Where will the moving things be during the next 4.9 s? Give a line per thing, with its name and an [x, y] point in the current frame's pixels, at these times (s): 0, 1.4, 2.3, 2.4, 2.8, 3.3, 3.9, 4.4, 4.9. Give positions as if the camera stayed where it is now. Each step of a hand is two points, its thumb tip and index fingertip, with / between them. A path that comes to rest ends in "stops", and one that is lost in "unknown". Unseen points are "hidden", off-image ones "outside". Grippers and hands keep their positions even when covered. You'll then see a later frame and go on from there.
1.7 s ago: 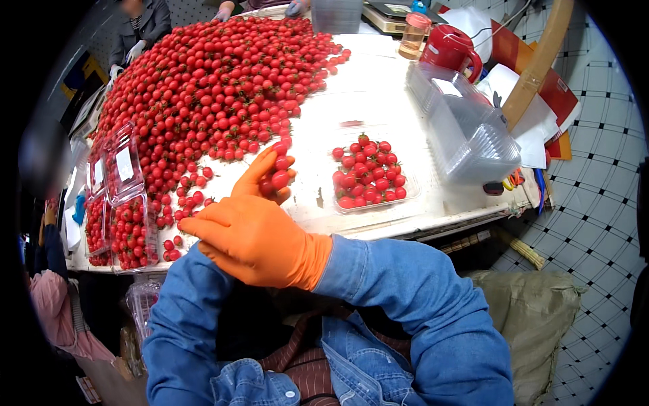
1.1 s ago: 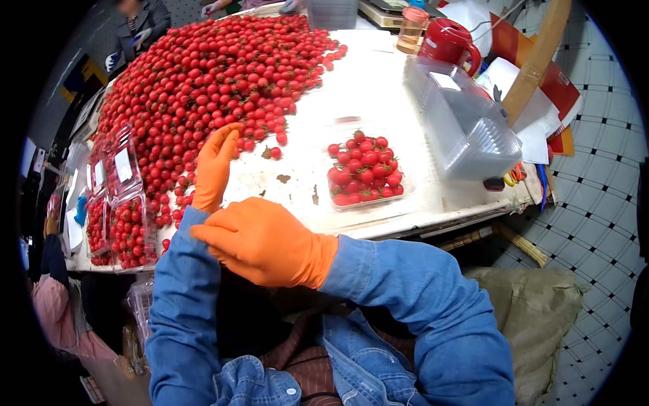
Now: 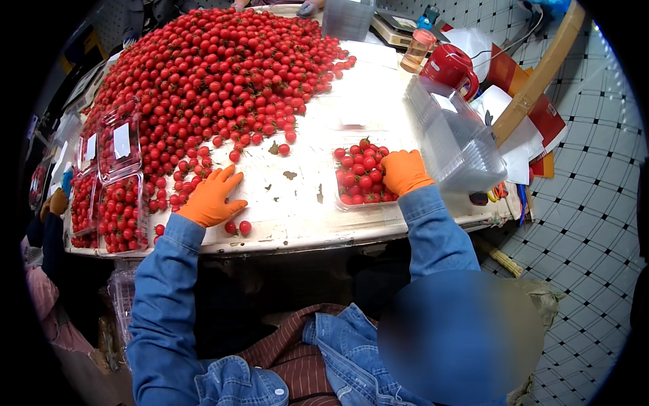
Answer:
handful of cherry tomatoes: hidden hidden hidden hidden hidden [234, 218] [234, 218] [261, 215] [249, 194]
left hand: [242, 205]/[240, 175] [237, 215]/[238, 192] [201, 206]/[192, 169] [205, 204]/[194, 167] [216, 199]/[201, 160] [211, 201]/[208, 168] [223, 227]/[229, 194] [257, 233]/[256, 191] [247, 201]/[250, 182]
right hand: [388, 169]/[386, 173] [259, 184]/[260, 174] [207, 206]/[207, 182] [240, 139]/[247, 116] [226, 151]/[250, 115] [246, 245]/[232, 207] [279, 218]/[276, 188] [268, 228]/[259, 193] [246, 207]/[250, 178]

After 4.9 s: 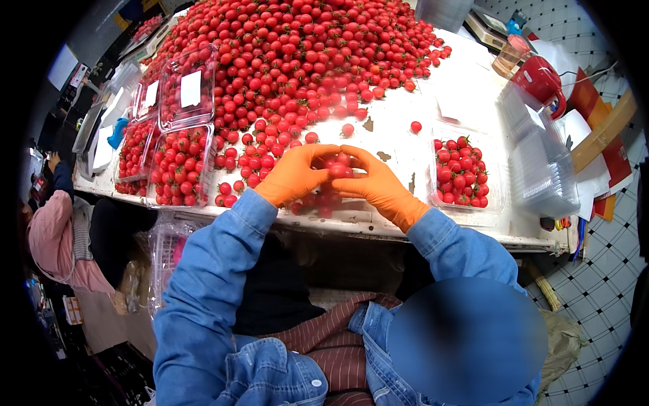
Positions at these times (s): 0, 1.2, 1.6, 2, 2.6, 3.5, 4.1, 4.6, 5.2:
handful of cherry tomatoes: [336, 166] [320, 192] [329, 179] [334, 165] [352, 166] [457, 158] hidden hidden hidden
left hand: [332, 174]/[337, 155] [305, 217]/[306, 178] [320, 201]/[324, 159] [331, 177]/[337, 144] [364, 187]/[367, 128] [286, 123]/[282, 102] [328, 208]/[332, 164] [297, 223]/[311, 182] [320, 191]/[318, 149]
right hand: [335, 181]/[339, 150] [354, 204]/[353, 172] [331, 196]/[335, 156] [350, 145]/[338, 142] [370, 128]/[339, 143] [453, 138]/[455, 131] [347, 160]/[350, 128] [379, 208]/[374, 176] [376, 214]/[373, 180]

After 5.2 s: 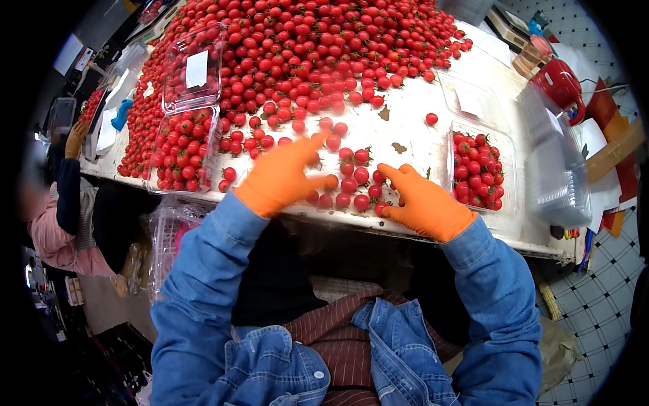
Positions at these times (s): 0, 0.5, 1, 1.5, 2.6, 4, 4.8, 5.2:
handful of cherry tomatoes: [352, 183] [374, 192] [330, 195] hidden [351, 183] [497, 162] hidden hidden
handful of cherry tomatoes: hidden hidden hidden hidden hidden hidden [345, 159] [344, 178]
left hand: [328, 181]/[328, 136] [367, 233]/[384, 189] [330, 177]/[330, 186] [297, 100]/[294, 89] [333, 207]/[340, 150] [499, 181]/[511, 136] [315, 156]/[322, 120] [319, 192]/[340, 158]
right hand: [386, 209]/[385, 173] [404, 204]/[398, 174] [346, 199]/[335, 193] [369, 118]/[371, 97] [368, 211]/[364, 160] [507, 149]/[508, 132] [369, 150]/[366, 121] [379, 190]/[371, 165]

